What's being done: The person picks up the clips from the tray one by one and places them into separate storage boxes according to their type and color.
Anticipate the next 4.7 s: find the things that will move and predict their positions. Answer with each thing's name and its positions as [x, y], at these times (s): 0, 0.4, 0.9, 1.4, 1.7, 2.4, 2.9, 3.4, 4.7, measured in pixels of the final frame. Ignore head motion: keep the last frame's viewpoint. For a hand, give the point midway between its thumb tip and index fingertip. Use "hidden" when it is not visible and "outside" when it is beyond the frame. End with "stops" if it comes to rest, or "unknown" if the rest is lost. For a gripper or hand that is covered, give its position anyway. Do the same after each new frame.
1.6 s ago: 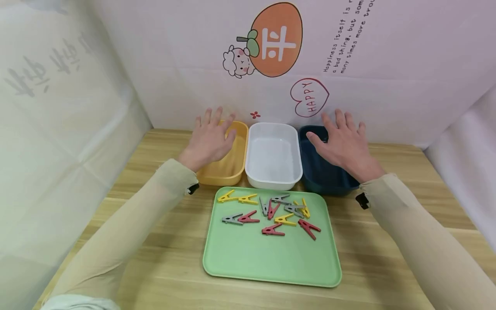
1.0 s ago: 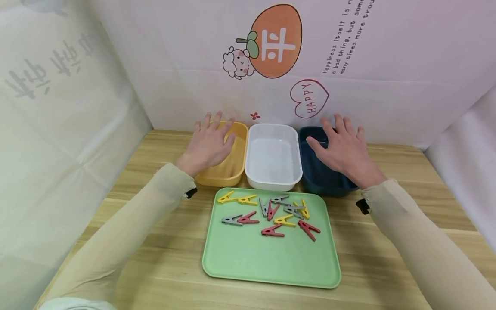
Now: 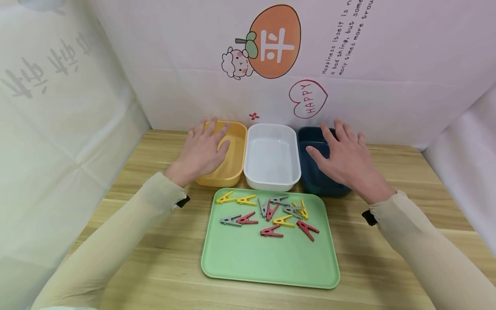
right hand: [320, 136] [320, 145] [320, 159] [320, 178] [320, 192] [316, 220] [318, 232] [318, 240] [318, 238]

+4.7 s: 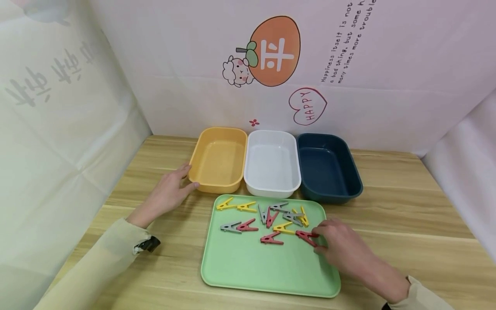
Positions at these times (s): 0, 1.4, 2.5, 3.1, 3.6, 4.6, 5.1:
red clothespin: [305, 237] [295, 225] [258, 181] [243, 163] [233, 159] [220, 155] [216, 156]
right hand: [318, 245] [309, 227] [271, 183] [255, 166] [243, 161] [230, 155] [225, 156]

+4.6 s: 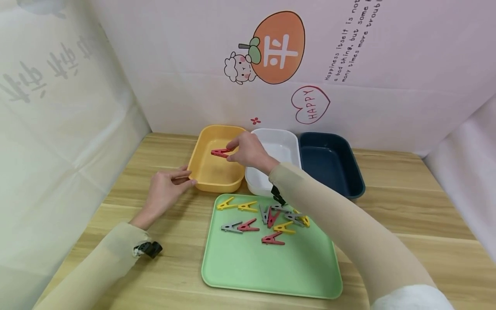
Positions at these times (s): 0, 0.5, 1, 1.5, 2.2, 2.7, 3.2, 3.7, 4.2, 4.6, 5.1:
red clothespin: [221, 153] [217, 154] [217, 155] [215, 160] [217, 163] stops
right hand: [231, 154] [226, 155] [226, 157] [224, 161] [225, 158] [233, 165] [252, 177] [269, 195] [287, 208] [298, 216] [301, 228]

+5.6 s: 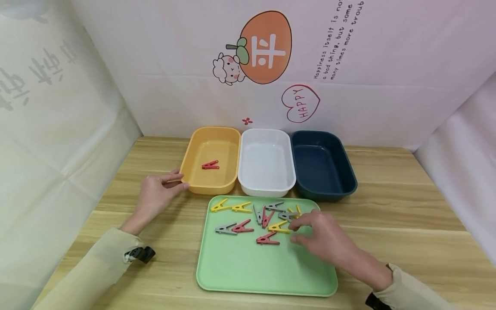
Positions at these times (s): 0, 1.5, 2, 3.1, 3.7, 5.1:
yellow clothespin: [278, 227] [279, 228] [279, 228] [284, 234] [289, 237] [300, 238]
right hand: [294, 236] [292, 236] [294, 236] [295, 236] [300, 242] [311, 240]

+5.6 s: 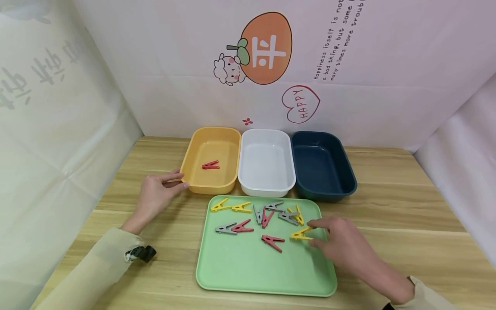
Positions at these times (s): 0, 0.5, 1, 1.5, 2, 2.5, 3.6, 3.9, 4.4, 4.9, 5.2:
yellow clothespin: [301, 234] [297, 225] [294, 208] [291, 185] [280, 168] [273, 160] [263, 156] [263, 157] [263, 157] [258, 161] [258, 162]
right hand: [312, 235] [310, 227] [309, 209] [306, 186] [294, 169] [285, 160] [272, 155] [271, 156] [271, 156] [266, 160] [267, 161]

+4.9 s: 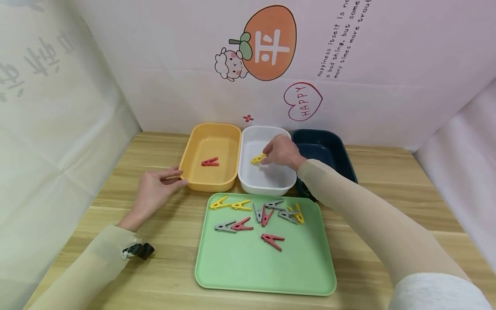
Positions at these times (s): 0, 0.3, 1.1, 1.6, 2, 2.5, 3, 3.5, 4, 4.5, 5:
right hand: [267, 158] [268, 159] [264, 171] [275, 187] [280, 208] [286, 223] [289, 232] [291, 236] [287, 232] [289, 225] [295, 229]

